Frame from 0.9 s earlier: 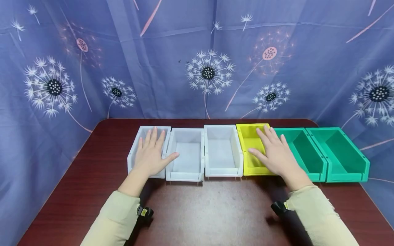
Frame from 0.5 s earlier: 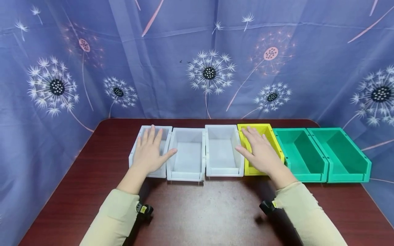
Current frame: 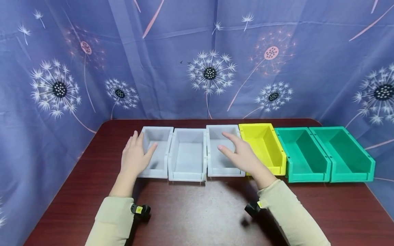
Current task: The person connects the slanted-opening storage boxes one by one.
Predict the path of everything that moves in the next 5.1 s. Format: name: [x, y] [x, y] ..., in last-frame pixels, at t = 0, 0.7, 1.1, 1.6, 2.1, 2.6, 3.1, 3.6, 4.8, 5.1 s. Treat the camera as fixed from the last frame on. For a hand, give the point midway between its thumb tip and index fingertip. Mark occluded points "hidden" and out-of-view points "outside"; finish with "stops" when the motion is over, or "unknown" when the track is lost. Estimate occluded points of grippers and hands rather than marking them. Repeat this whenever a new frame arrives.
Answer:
white storage box: [154, 152] [154, 152] [153, 152] [153, 152] [148, 152] [146, 153] [145, 152] [145, 152] [149, 151] [150, 151]
white storage box: [188, 155] [188, 155] [188, 155] [188, 155] [183, 154] [182, 154] [181, 152] [183, 144] [186, 140] [187, 139]
left hand: [151, 137] [140, 143] [138, 144] [137, 144] [134, 144] [133, 142] [133, 141] [133, 141] [138, 140] [139, 140]
right hand: [222, 139] [211, 143] [209, 145] [209, 143] [204, 138] [198, 140] [200, 143] [202, 134] [203, 129] [199, 128]

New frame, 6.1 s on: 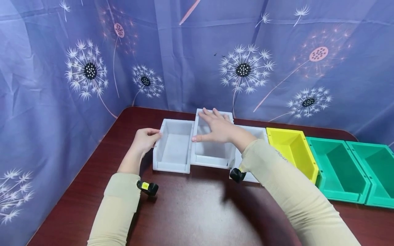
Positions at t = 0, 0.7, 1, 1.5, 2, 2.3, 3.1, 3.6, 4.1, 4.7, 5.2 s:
white storage box: [213, 139] [212, 139] [213, 139] [212, 141] [212, 143] [213, 142] hidden hidden hidden [211, 149] [211, 149]

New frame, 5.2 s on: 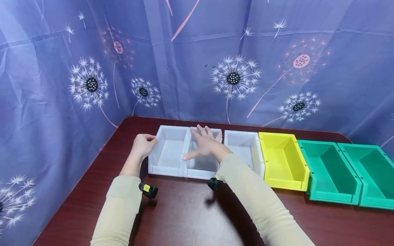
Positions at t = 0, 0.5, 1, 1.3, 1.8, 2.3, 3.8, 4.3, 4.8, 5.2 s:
white storage box: [169, 151] [169, 151] [170, 151] [169, 151] [168, 151] [159, 152] [165, 150] stops
white storage box: [203, 153] [204, 153] [204, 153] [204, 153] [202, 152] [194, 152] [203, 151] stops
white storage box: [244, 156] [244, 156] [244, 156] [244, 156] [240, 157] [234, 158] [242, 148] stops
left hand: [158, 138] [158, 139] [158, 138] [158, 138] [156, 138] [147, 138] [153, 139] stops
right hand: [189, 142] [190, 141] [224, 141] [241, 142] [249, 139] [250, 149] [262, 140] [264, 139] unknown

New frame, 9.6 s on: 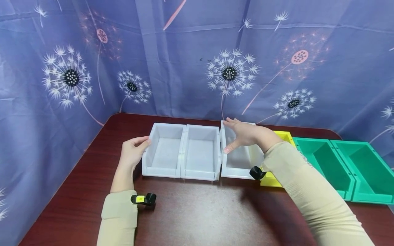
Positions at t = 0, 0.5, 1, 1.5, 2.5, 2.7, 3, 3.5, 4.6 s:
white storage box: [164, 150] [164, 150] [164, 150] [164, 151] [155, 150] [152, 150] [146, 149] stops
white storage box: [201, 153] [201, 153] [201, 153] [201, 153] [190, 153] [188, 152] [183, 152] stops
white storage box: [240, 152] [239, 155] [239, 156] [239, 156] [228, 156] [224, 155] [220, 154] stops
yellow storage box: [281, 159] [281, 159] [281, 159] [281, 159] [281, 159] [279, 159] [273, 158] [270, 157] [265, 149]
left hand: [152, 138] [151, 138] [151, 138] [150, 140] [140, 140] [136, 140] [131, 141] stops

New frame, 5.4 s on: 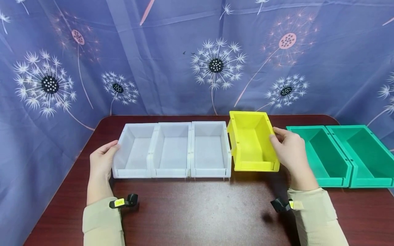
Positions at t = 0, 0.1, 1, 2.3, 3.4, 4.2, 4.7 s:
yellow storage box: [253, 141] [253, 141] [251, 141] [250, 142] [249, 146] [247, 149] [247, 149]
right hand: [275, 130] [274, 130] [247, 134] [233, 130] [233, 133] stops

